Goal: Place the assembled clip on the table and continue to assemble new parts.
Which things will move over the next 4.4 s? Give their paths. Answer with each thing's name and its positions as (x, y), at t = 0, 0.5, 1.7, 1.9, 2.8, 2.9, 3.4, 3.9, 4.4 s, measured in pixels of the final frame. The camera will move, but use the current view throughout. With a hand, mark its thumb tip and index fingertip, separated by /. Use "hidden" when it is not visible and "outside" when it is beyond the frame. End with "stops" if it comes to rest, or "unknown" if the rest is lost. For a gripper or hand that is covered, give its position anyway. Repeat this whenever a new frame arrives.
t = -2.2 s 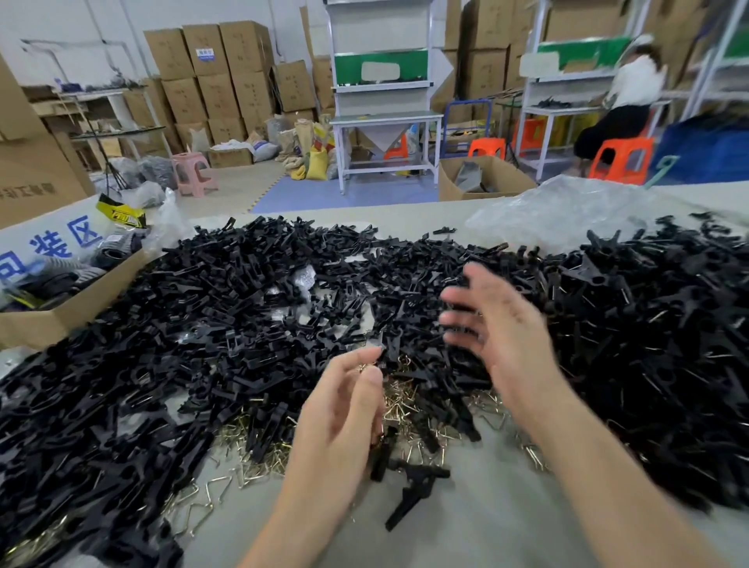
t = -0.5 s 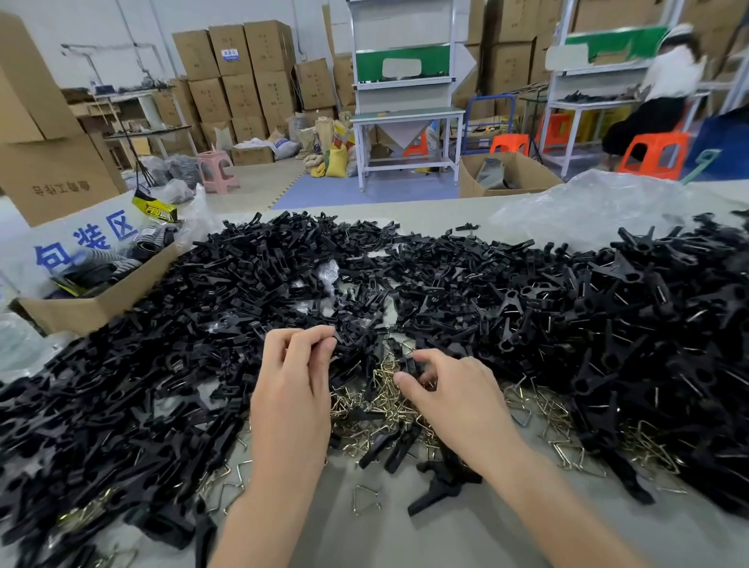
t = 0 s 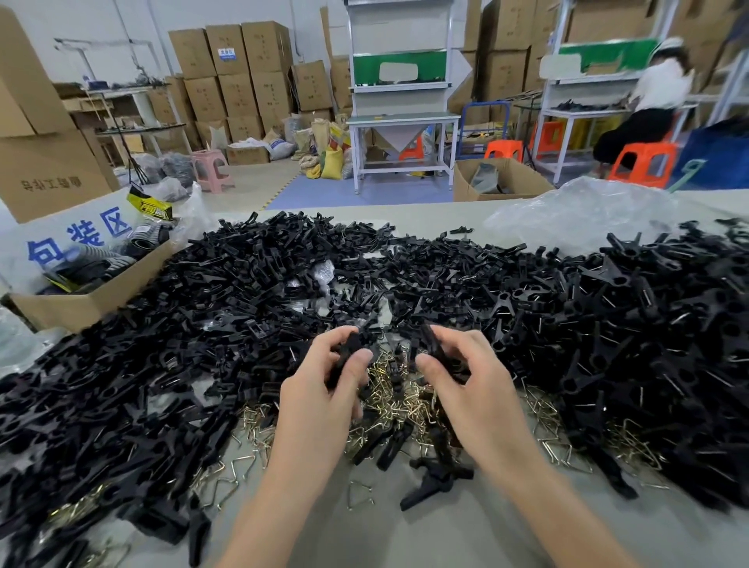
black plastic clip half: (349, 351) (385, 347) (397, 353) (401, 355) (469, 318) (468, 319) (444, 336) (411, 357) (402, 360)
black plastic clip half: (429, 344) (424, 359) (414, 358) (416, 358) (473, 317) (472, 319) (446, 345) (412, 372) (406, 376)
brass wire spring: hidden hidden hidden hidden hidden hidden (398, 381) (392, 361) (390, 367)
left hand: (363, 351)/(363, 333) (383, 362)/(385, 338) (396, 368)/(396, 347) (390, 362)/(403, 346) (406, 406)/(404, 389) (414, 414)/(411, 393) (396, 378)/(394, 385) (384, 359)/(388, 362) (386, 363)/(389, 379)
right hand: (417, 356)/(421, 331) (410, 370)/(397, 355) (403, 372)/(390, 348) (406, 368)/(394, 347) (455, 336)/(457, 314) (455, 338)/(458, 316) (434, 351)/(440, 322) (418, 376)/(403, 344) (417, 381)/(402, 346)

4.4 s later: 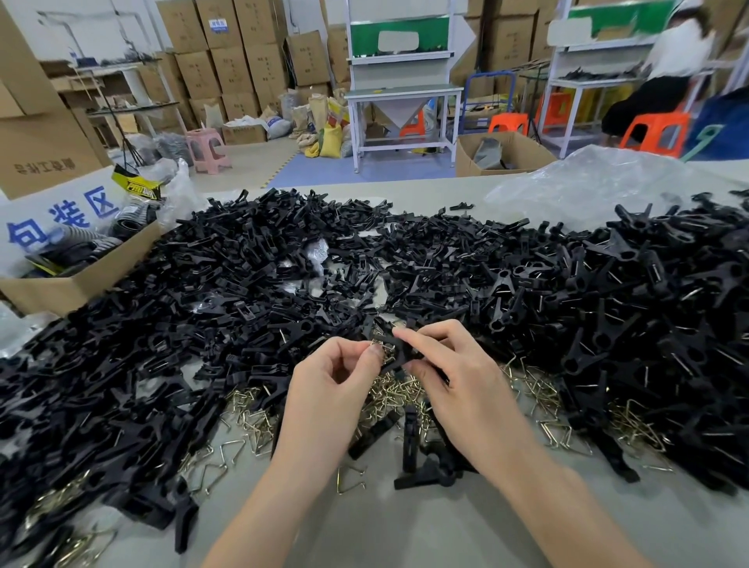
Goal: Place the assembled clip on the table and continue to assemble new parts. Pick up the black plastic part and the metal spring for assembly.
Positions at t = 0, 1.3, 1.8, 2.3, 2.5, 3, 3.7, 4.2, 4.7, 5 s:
black plastic clip half: (394, 341) (377, 373) hidden hidden hidden hidden hidden hidden hidden hidden
black plastic clip half: (399, 357) (393, 400) hidden hidden hidden hidden hidden hidden hidden hidden
black plastic clip half: hidden hidden hidden (309, 343) (305, 327) (357, 326) (364, 326) (368, 343) (389, 354) (391, 356)
black plastic clip half: hidden hidden hidden (448, 370) (451, 360) (459, 318) (462, 322) (429, 335) (415, 335) (406, 348)
left hand: (377, 344)/(380, 360) (407, 362)/(427, 380) (334, 349)/(316, 322) (316, 344)/(309, 336) (311, 330)/(306, 319) (341, 334)/(355, 312) (360, 335)/(382, 328) (362, 336)/(376, 333) (378, 343)/(397, 329) (385, 346)/(394, 317)
right hand: (411, 362)/(394, 326) (373, 405)/(366, 361) (486, 310)/(470, 290) (427, 364)/(414, 344) (427, 359)/(416, 343) (451, 326)/(441, 308) (468, 314)/(449, 293) (427, 349)/(416, 316) (417, 356)/(414, 311) (407, 368)/(400, 322)

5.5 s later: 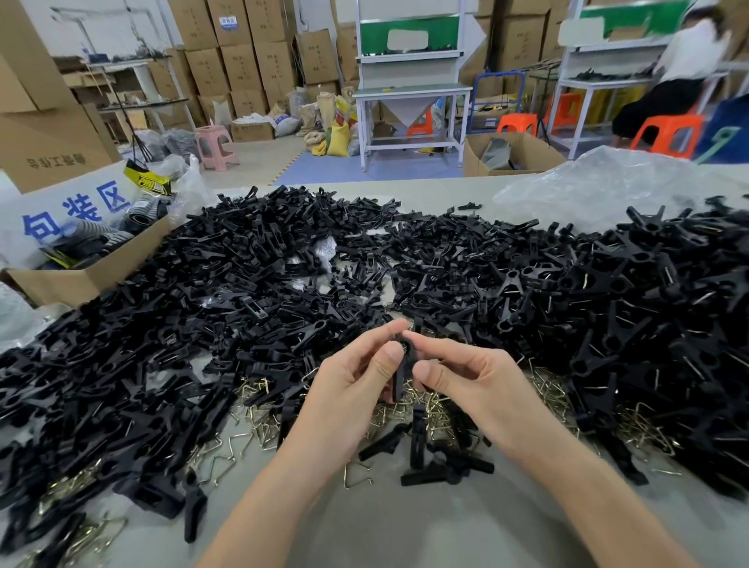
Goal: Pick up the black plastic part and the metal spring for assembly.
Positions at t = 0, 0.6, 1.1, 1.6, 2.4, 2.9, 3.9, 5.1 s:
black plastic clip half: (400, 364) (401, 356) (417, 357) (461, 317) (441, 322) (424, 340) (390, 384) (415, 371)
black plastic clip half: (410, 360) (414, 357) (421, 367) (460, 327) (440, 336) (426, 354) hidden (422, 376)
brass wire spring: hidden hidden hidden hidden (405, 351) (407, 347) hidden (421, 369)
left hand: (398, 348)/(415, 321) (411, 357)/(410, 334) (400, 366)/(427, 347) (424, 385)/(424, 362) (397, 337)/(403, 359) (399, 342)/(408, 365) (440, 370)/(433, 406) (398, 339)/(444, 402)
right hand: (413, 368)/(403, 325) (415, 377)/(400, 348) (422, 371)/(410, 336) (456, 330)/(470, 307) (444, 349)/(450, 321) (427, 360)/(434, 332) (414, 386)/(393, 366) (406, 383)/(385, 354)

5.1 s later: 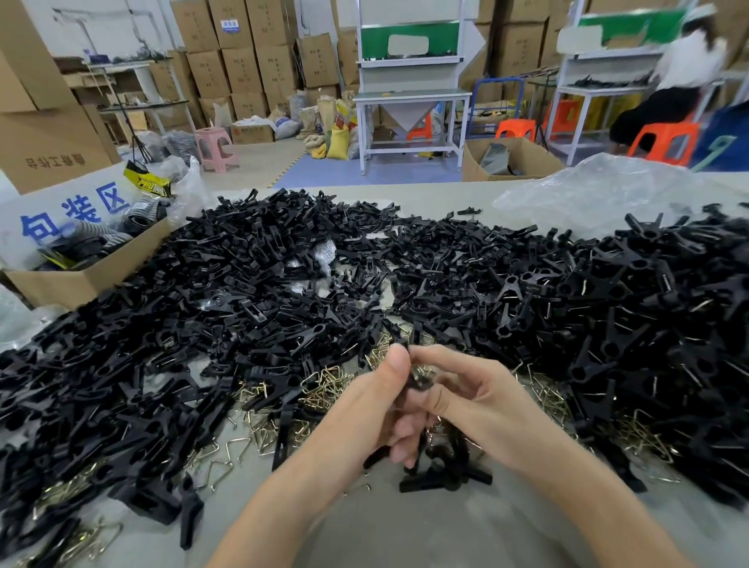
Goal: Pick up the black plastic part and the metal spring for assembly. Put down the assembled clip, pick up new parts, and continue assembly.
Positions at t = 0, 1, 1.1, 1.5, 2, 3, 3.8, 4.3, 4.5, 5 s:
black plastic clip half: hidden hidden hidden (415, 379) (413, 348) (424, 336) (426, 332) (408, 334) (410, 334) (405, 340)
black plastic clip half: hidden hidden hidden hidden hidden (388, 329) (375, 343) (377, 352) (380, 341) (382, 346)
left hand: (399, 344)/(444, 408) (336, 350)/(324, 345) (331, 339)/(319, 339) (281, 350)/(246, 320) (285, 351)/(272, 352) (371, 341)/(379, 326) (394, 344)/(403, 323) (389, 353)/(386, 304) (386, 351)/(379, 305) (388, 357)/(382, 304)
right hand: (406, 388)/(386, 359) (402, 367)/(391, 333) (397, 371)/(383, 340) (396, 376)/(398, 369) (407, 357)/(394, 335) (422, 338)/(420, 305) (418, 344)/(419, 307) (405, 355)/(400, 308) (407, 355)/(404, 307) (401, 359)/(404, 310)

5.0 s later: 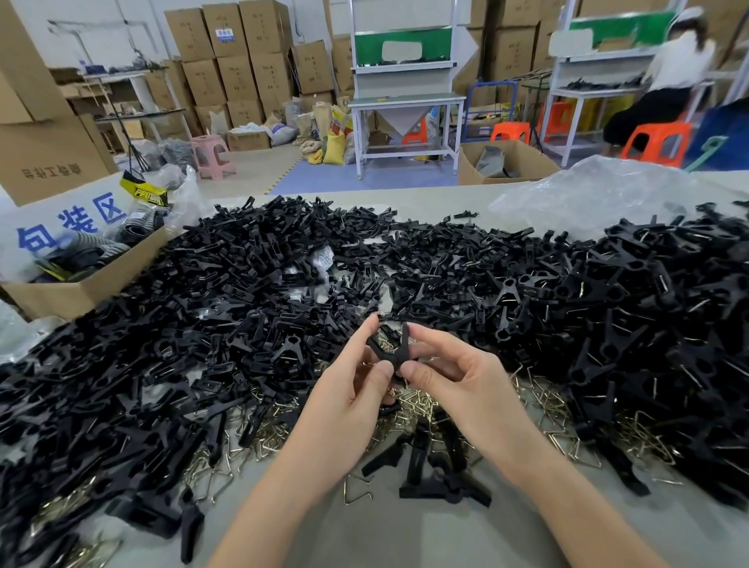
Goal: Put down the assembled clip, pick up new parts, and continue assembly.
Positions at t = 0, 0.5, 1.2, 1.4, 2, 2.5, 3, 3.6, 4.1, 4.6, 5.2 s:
black plastic clip half: (404, 347) (406, 348) (405, 351) (409, 347) (411, 348) (414, 347) (465, 312) (467, 315) (419, 354) (415, 361) (409, 371)
black plastic clip half: (382, 353) (384, 347) (389, 348) (390, 347) (393, 348) (400, 344) (452, 315) (460, 315) (419, 340) (411, 348) (398, 361)
brass wire spring: hidden hidden hidden hidden hidden hidden hidden hidden (384, 348) (387, 353) (391, 368)
left hand: (388, 363)/(380, 310) (389, 362)/(380, 311) (383, 363)/(377, 309) (386, 359)/(394, 325) (390, 363)/(398, 321) (384, 362)/(396, 336) (398, 388)/(392, 368) (384, 364)/(386, 364) (370, 349)/(379, 350) (379, 349)/(376, 321) (395, 362)/(368, 312)
right hand: (401, 365)/(403, 317) (402, 364)/(398, 321) (400, 372)/(399, 340) (400, 369)/(394, 338) (399, 369)/(394, 336) (402, 370)/(407, 348) (468, 321)/(442, 316) (456, 333)/(447, 308) (418, 365)/(410, 324) (416, 369)/(404, 340) (412, 377)/(391, 350)

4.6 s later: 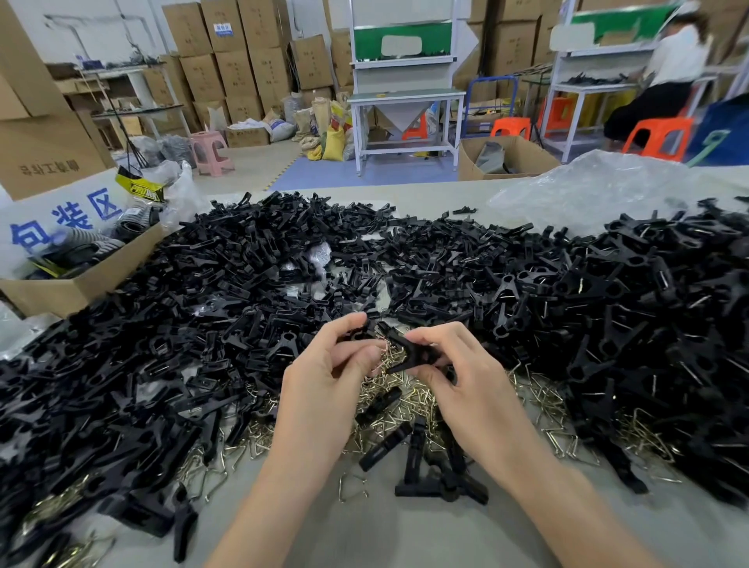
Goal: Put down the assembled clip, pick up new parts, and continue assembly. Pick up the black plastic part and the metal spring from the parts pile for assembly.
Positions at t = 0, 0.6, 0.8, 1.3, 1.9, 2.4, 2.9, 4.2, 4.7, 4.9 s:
black plastic clip half: (407, 345) (395, 358) (398, 353) (368, 378) (371, 384) (376, 389) hidden hidden hidden hidden
brass wire spring: (383, 350) (387, 365) hidden hidden hidden hidden hidden hidden hidden hidden
bunch of black plastic clip parts: hidden hidden hidden hidden hidden hidden hidden (441, 304) (422, 345) (415, 352)
left hand: (375, 346)/(372, 318) (391, 359)/(364, 308) (396, 358)/(391, 327) (408, 374)/(413, 421) (415, 385)/(402, 432) (415, 381)/(427, 409) (393, 343)/(420, 335) (446, 301)/(447, 303) (426, 340)/(431, 341) (420, 344)/(422, 341)
right hand: (412, 367)/(401, 337) (408, 375)/(387, 347) (399, 374)/(389, 339) (373, 403)/(363, 366) (379, 406)/(365, 371) (378, 413)/(366, 369) (519, 283)/(483, 273) (468, 316)/(461, 292) (431, 357)/(428, 329) (431, 358)/(428, 331)

